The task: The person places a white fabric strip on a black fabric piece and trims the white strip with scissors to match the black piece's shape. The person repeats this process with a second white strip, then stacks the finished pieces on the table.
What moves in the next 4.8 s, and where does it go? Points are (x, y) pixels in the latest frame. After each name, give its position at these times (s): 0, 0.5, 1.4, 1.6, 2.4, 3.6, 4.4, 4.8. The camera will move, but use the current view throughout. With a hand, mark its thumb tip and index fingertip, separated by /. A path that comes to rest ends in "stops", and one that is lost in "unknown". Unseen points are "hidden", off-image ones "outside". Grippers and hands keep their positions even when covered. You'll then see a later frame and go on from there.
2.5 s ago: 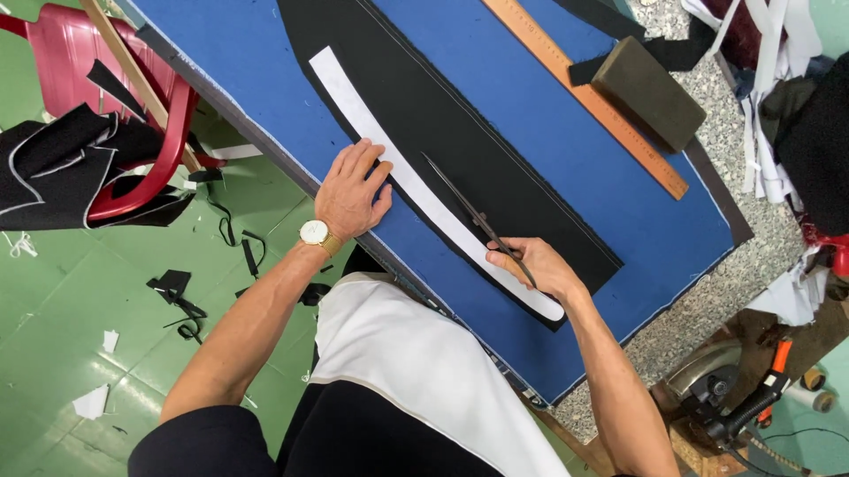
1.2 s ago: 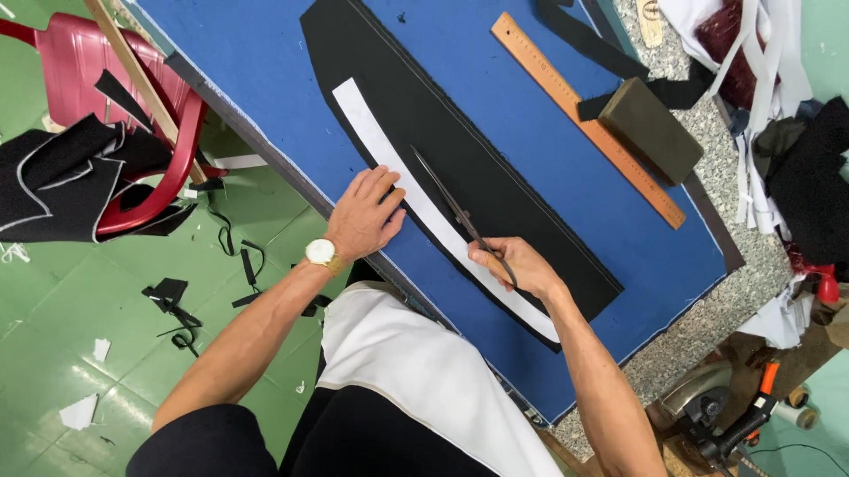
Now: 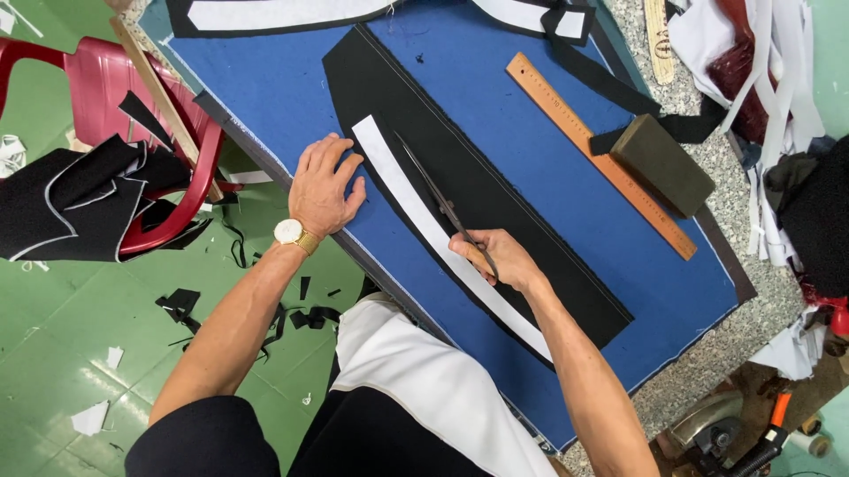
large dark tailor's scissors: (448, 211) (437, 196) (428, 202) (447, 240) (296, 231) (276, 163) (285, 148) (269, 163)
left hand: (361, 177)/(360, 158) (361, 177)/(359, 158) (360, 179)/(359, 161) (358, 181)/(358, 162) (283, 96)/(299, 77) (297, 101)/(320, 81) stops
right hand: (450, 246)/(454, 247) (441, 229)/(445, 234) (430, 230)/(436, 228) (454, 283)/(456, 263) (284, 276)/(280, 263) (235, 169)/(246, 174) (252, 157)/(254, 165) (246, 180)/(241, 187)

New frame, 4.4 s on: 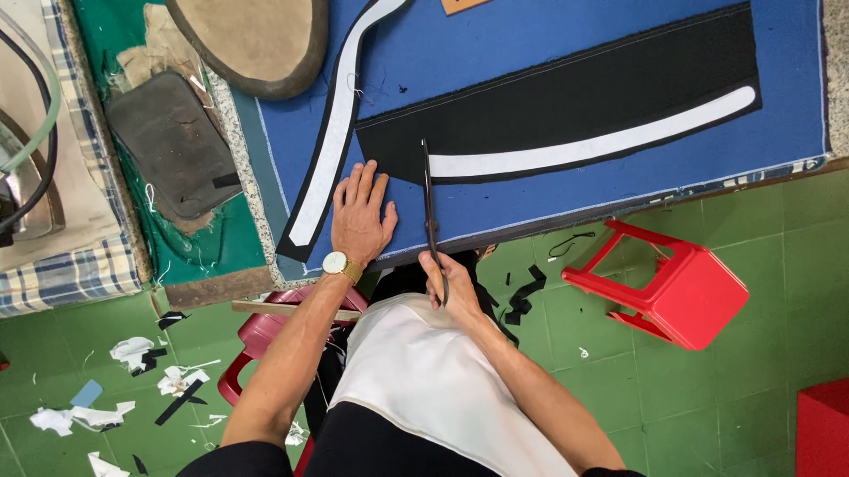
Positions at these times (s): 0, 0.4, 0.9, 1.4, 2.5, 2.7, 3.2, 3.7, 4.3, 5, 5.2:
large dark tailor's scissors: (431, 227) (440, 243) (618, 245) (507, 222) (435, 178) (448, 180) (754, 73) (814, 11) (835, 11) stops
white strip with rounded end on black backing: (597, 147) (597, 147) (597, 147) (597, 147) (597, 147) (597, 147) (597, 147) (597, 147) (609, 140) (621, 136) (652, 95)
left hand: (392, 201)/(386, 175) (392, 202)/(387, 177) (412, 185)/(399, 160) (409, 169)/(402, 169) (408, 167)/(403, 169) (409, 169)/(404, 169) (410, 189)/(407, 188) (443, 299)/(427, 295) (447, 169)/(410, 162) (464, 162)/(455, 165) (478, 133)/(466, 139)
right hand: (420, 255)/(419, 260) (436, 269)/(433, 277) (592, 283)/(594, 267) (519, 258)/(504, 256) (435, 206)/(429, 219) (453, 220)/(450, 228) (711, 133)/(718, 120) (780, 61)/(795, 57) (729, 111)/(761, 86) (756, 92)/(770, 93) (819, 34)/(834, 27)

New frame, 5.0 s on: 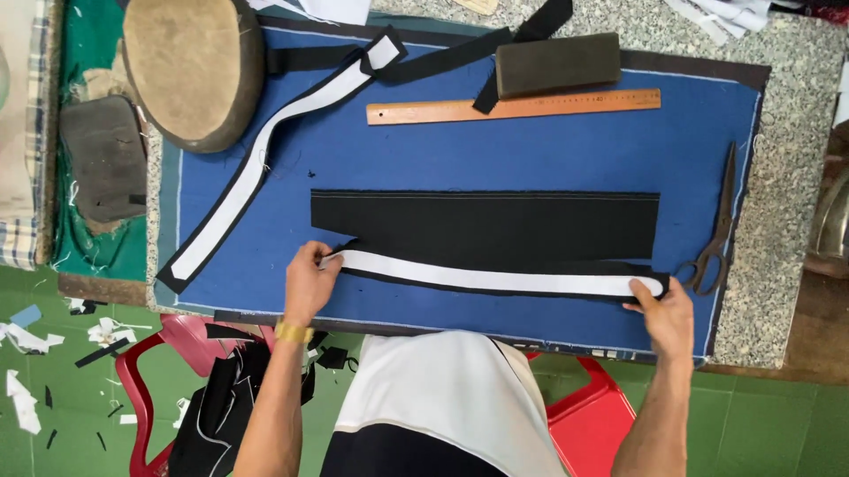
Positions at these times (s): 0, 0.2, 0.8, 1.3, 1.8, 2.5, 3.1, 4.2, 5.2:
white strip with rounded end on black backing: (491, 281) (511, 260) (497, 147) stops
white strip with pointed end on black backing: (263, 140) (263, 140) (277, 119) (331, 160) (510, 247) (513, 247) (494, 244) (493, 241) (487, 242)
left hand: (338, 257)/(329, 257) (338, 243)/(327, 245) (282, 148)/(258, 122) (306, 226)/(302, 189) (399, 300)/(415, 253) (384, 246)/(384, 211) (340, 220)/(337, 199) (318, 214)/(305, 195) (316, 213)/(308, 196)
right hand: (634, 281)/(647, 286) (679, 258)/(700, 255) (660, 160)/(669, 151) (465, 257)/(439, 252) (556, 226)/(555, 243) (627, 246)/(624, 249) (527, 269)/(531, 266) (600, 282)/(620, 268) (582, 269)/(604, 250)

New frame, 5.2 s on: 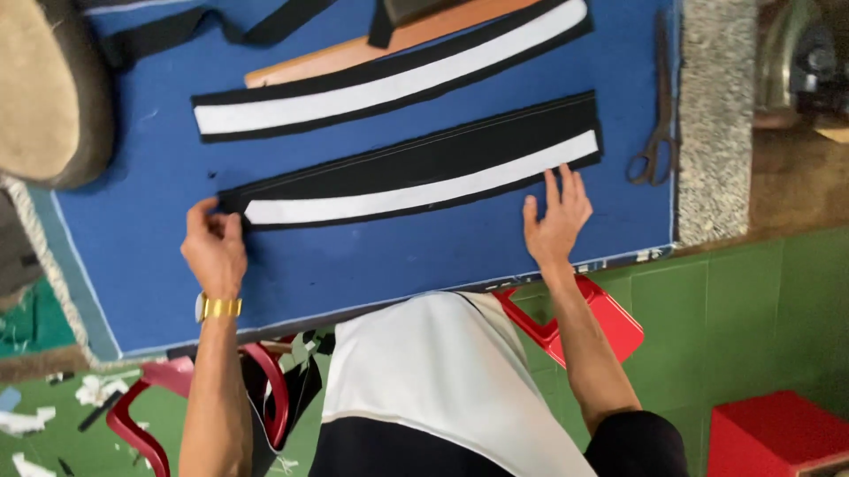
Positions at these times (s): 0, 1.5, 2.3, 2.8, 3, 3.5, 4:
large dark tailor's scissors: (662, 119) (662, 119) (662, 119) (662, 119) (662, 119) (669, 113) (715, 122)
left hand: (232, 218)/(215, 201) (233, 217)/(224, 208) (269, 225)/(252, 213) (404, 239)/(395, 215) (424, 232)/(412, 209) (499, 205)/(479, 190) (505, 209)/(483, 193)
right hand: (530, 194)/(546, 169) (597, 153)/(602, 156) (559, 202)/(565, 196) (680, 306)/(698, 297) (679, 244)/(692, 233) (657, 157)/(668, 132) (761, 142)/(722, 134)

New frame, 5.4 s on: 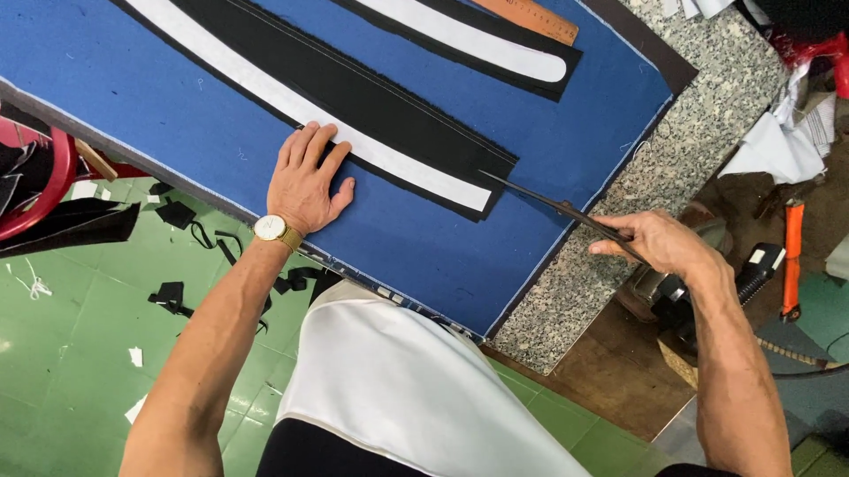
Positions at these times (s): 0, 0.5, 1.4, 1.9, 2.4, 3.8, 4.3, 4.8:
large dark tailor's scissors: (568, 209) (548, 203) (513, 189) (493, 184) (477, 179) (390, 139) (359, 128) (320, 104)
right hand: (591, 251)/(586, 224) (570, 244)/(573, 214) (527, 229)/(538, 202) (507, 227)/(516, 206) (491, 219)/(501, 200) (386, 181)/(412, 167) (356, 168)/(378, 165) (320, 148)/(348, 143)

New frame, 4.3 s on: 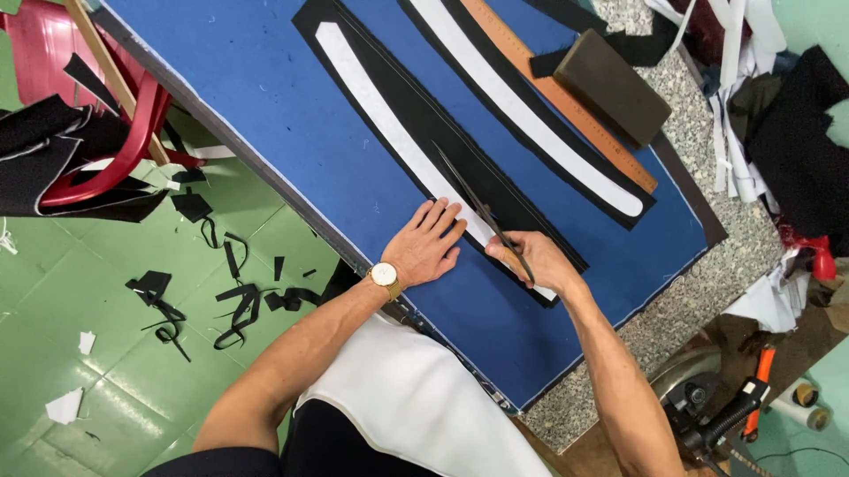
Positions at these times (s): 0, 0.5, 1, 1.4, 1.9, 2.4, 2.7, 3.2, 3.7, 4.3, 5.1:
large dark tailor's scissors: (484, 213) (463, 189) (442, 163) (436, 158) (419, 135) (403, 111) (400, 110) (381, 80) (376, 69) (499, 193) (599, 322)
long black fabric piece: (444, 138) (444, 138) (444, 138) (444, 138) (444, 138) (444, 138) (444, 138) (444, 138) (444, 138) (444, 138) (485, 183)
left hand: (460, 248)/(467, 221) (459, 247)/(466, 221) (457, 247)/(464, 220) (457, 250)/(463, 223) (353, 128)/(348, 87) (352, 128)/(347, 88) (352, 127)/(347, 88) (351, 126)/(347, 87) (350, 127)/(346, 87) (365, 110)/(360, 82) (430, 201)/(418, 205)
right hand: (484, 250)/(491, 247) (466, 228)/(476, 225) (440, 196)/(452, 201) (434, 190)/(447, 200) (418, 170)/(432, 178) (396, 143)/(416, 157) (397, 145)/(410, 155) (374, 114)/(394, 131) (366, 102)/(390, 122) (482, 240)/(503, 218) (570, 340)/(588, 344)

